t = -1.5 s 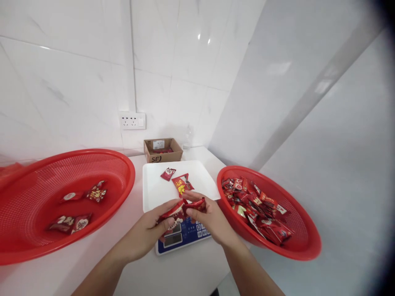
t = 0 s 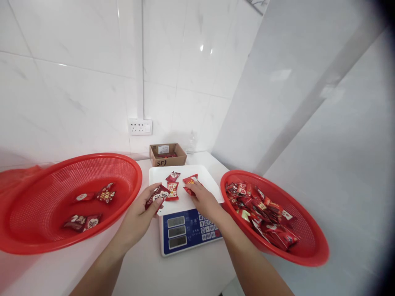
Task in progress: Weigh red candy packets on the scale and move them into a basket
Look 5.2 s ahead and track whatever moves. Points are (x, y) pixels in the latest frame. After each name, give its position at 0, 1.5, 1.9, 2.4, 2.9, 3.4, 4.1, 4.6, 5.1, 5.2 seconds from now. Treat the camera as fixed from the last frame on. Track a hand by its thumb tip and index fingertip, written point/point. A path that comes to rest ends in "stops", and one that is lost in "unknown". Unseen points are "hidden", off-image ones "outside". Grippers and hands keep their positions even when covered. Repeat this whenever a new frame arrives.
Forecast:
long dark red candy packet: (158, 195) (160, 197) (170, 210) (167, 207) (169, 209) (181, 227) (175, 215) (171, 214) (173, 218) (173, 218)
red candy packet with circle pattern: hidden hidden hidden hidden hidden hidden hidden (236, 183) (197, 173) (189, 172)
left hand: (162, 196)/(162, 184) (161, 204)/(162, 188) (168, 214)/(179, 206) (166, 211)/(176, 201) (168, 211)/(174, 204) (187, 233)/(190, 223) (177, 218)/(178, 212) (175, 215)/(175, 211) (177, 219)/(176, 218) (177, 219)/(175, 218)
right hand: (190, 196)/(181, 187) (186, 191)/(184, 182) (187, 204)/(183, 195) (183, 198)/(182, 192) (184, 206)/(180, 196) (191, 227)/(183, 224) (235, 202)/(230, 199) (247, 187)/(241, 186) (204, 176)/(198, 173) (196, 177)/(191, 172)

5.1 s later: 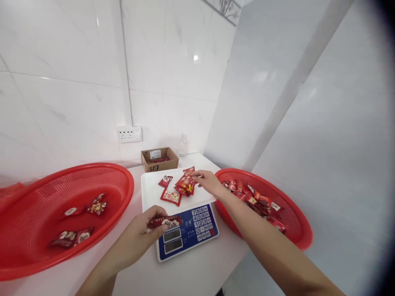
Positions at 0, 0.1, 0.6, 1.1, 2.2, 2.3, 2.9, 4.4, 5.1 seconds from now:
long dark red candy packet: (165, 222) (164, 222) (164, 222) (164, 222) (201, 246) (239, 219) hidden hidden hidden
red candy packet with yellow print: (186, 187) (186, 187) (186, 187) (187, 180) (194, 182) stops
red candy packet with circle pattern: (189, 175) (181, 175) (177, 180) stops
left hand: (169, 222)/(168, 221) (169, 222)/(167, 221) (168, 222)/(167, 222) (168, 222)/(168, 222) (194, 257)/(197, 243) (191, 247)/(194, 234) (185, 235)/(186, 232) unknown
right hand: (195, 178)/(190, 175) (187, 179)/(182, 175) (186, 191)/(182, 190) (188, 187)/(185, 180) (203, 245)/(197, 244) (243, 221)/(237, 217) (251, 236)/(245, 226) (248, 233)/(244, 226) (231, 221)/(226, 206)

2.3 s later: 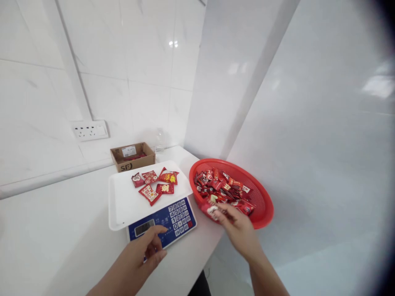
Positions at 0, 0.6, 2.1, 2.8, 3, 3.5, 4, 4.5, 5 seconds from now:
red candy packet with cream label: (149, 194) (149, 194) (149, 194) (149, 194) (156, 198) hidden hidden hidden (66, 252)
red candy packet with circle pattern: (149, 177) (149, 177) (149, 177) (149, 177) (149, 177) (149, 177) (149, 180) (146, 176) (60, 233)
left hand: (163, 250)/(167, 234) (157, 238)/(160, 233) unknown
right hand: (215, 212)/(211, 208) (224, 223)/(219, 214) (221, 221)/(219, 214) (206, 212)/(202, 198) (207, 213)/(204, 199) stops

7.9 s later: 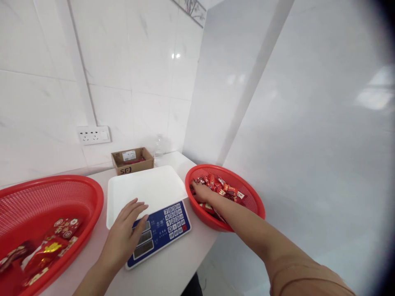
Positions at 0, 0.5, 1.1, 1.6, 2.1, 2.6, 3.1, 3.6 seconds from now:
dark red candy packet with white characters: hidden hidden hidden hidden (130, 206) (121, 203) (122, 203) (152, 198)
small maroon candy packet with white label: hidden hidden hidden (193, 173) (118, 207) (105, 205) (107, 203) (111, 204)
small dark candy packet with red ends: hidden hidden hidden hidden hidden (144, 192) (143, 184) (143, 184)
left hand: (146, 217)/(148, 207) (139, 217)/(141, 207) (137, 216)/(140, 207) (138, 216)/(140, 206) (125, 205)/(131, 194) (114, 203)/(117, 195) (115, 202)/(118, 195) (117, 203)/(120, 197)
right hand: (193, 198)/(191, 184) (200, 184)/(199, 184) (194, 188)/(194, 187) (198, 173)/(195, 172) (132, 206)/(129, 199) (149, 179)/(149, 175) (156, 178)/(158, 174) (153, 190)/(150, 187)

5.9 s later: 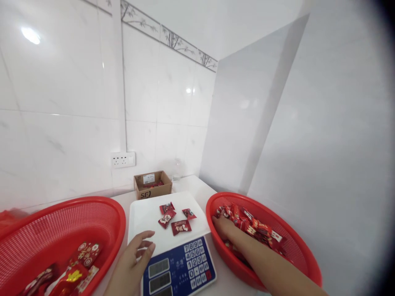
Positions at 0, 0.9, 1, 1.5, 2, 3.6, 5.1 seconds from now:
small bright red candy packet: hidden (224, 201) (213, 207) (186, 211) (193, 202) (184, 217) (184, 217)
red candy packet with white oval: hidden (214, 196) (201, 202) (178, 218) (64, 274) stops
red plastic basket: hidden hidden hidden outside outside (17, 286) (35, 272)
left hand: (155, 241)/(154, 234) (156, 244)/(157, 238) (156, 244)/(158, 239) (152, 241)/(154, 234) (151, 241)/(152, 235) (99, 258)/(96, 242) (163, 224)/(163, 225)

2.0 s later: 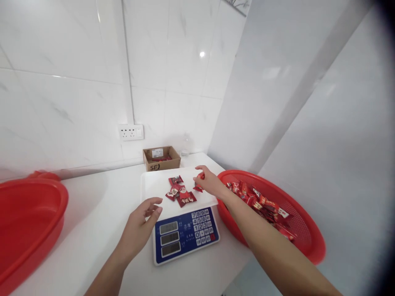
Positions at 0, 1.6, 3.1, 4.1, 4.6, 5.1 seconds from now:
small bright red candy packet: (201, 176) (192, 189) (192, 189) (192, 189) hidden hidden
red plastic basket: (25, 230) (43, 235) (57, 225) stops
left hand: (161, 207)/(161, 202) (115, 216)/(111, 203) (171, 193)/(171, 194) (184, 209)/(183, 180) (208, 201)/(206, 185) (205, 194)/(203, 188)
right hand: (194, 179)/(193, 170) (236, 227)/(228, 212) stops

